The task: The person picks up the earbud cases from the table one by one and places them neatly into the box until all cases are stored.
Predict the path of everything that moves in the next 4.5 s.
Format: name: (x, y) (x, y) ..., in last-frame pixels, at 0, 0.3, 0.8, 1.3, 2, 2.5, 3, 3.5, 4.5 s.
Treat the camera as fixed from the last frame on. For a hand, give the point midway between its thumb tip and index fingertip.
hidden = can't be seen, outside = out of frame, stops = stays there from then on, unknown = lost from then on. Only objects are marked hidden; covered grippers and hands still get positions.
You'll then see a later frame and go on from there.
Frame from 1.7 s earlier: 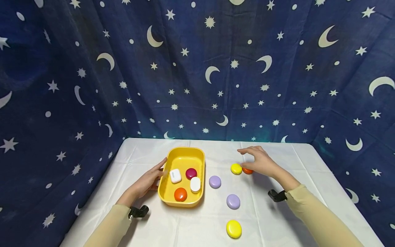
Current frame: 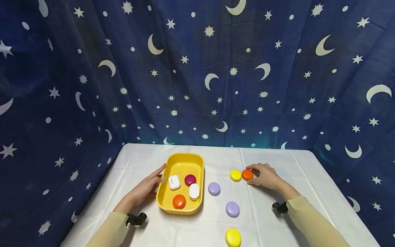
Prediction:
round orange earbud case: (248, 175) (247, 175) (246, 170) (237, 163) (207, 163) (188, 173) (184, 181) (183, 189) (183, 189)
right hand: (248, 177) (248, 177) (248, 171) (239, 164) (207, 165) (189, 176) (184, 183) (186, 178) (216, 163)

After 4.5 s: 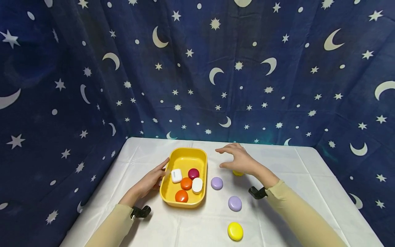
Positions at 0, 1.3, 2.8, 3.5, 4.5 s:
round yellow earbud case: (238, 172) (238, 171) (238, 171) (238, 171) (212, 153)
right hand: (219, 159) (241, 172) (240, 173) (239, 173) (213, 155)

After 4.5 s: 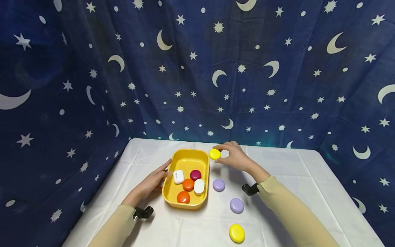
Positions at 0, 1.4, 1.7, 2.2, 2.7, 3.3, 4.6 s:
round yellow earbud case: (215, 154) (187, 164) stops
right hand: (215, 156) (188, 166) (191, 163) (200, 158) (217, 160) (232, 172) (238, 207)

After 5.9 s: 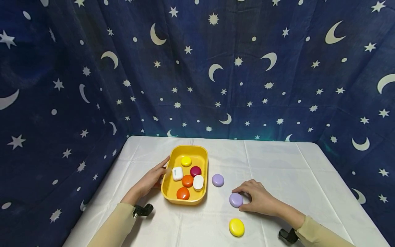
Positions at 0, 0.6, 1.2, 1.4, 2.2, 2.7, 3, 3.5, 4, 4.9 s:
round lavender earbud case: (236, 200) (228, 179) (205, 158) (201, 156) (199, 160) stops
right hand: (237, 202) (229, 182) (206, 159) (202, 157) (200, 156) (199, 154) (202, 152) (218, 156) (223, 169) (219, 181)

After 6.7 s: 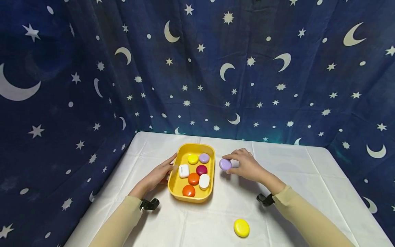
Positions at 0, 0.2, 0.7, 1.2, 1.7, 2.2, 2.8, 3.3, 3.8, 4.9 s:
round lavender earbud case: (225, 165) (220, 158) (195, 166) (184, 177) (181, 183) stops
round yellow earbud case: (241, 228) (241, 228) (241, 228) (241, 228) (241, 228) (241, 228) (241, 228) (241, 228) (242, 227) (217, 167)
right hand: (226, 166) (220, 160) (195, 168) (185, 176) (195, 168) (215, 173) (234, 204) (238, 226) (241, 231) (217, 169)

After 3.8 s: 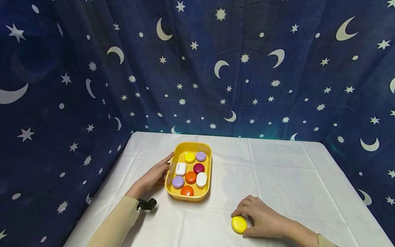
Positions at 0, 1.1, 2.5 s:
round yellow earbud case: (239, 224) (213, 165) (190, 166)
right hand: (238, 228) (213, 168) (200, 157)

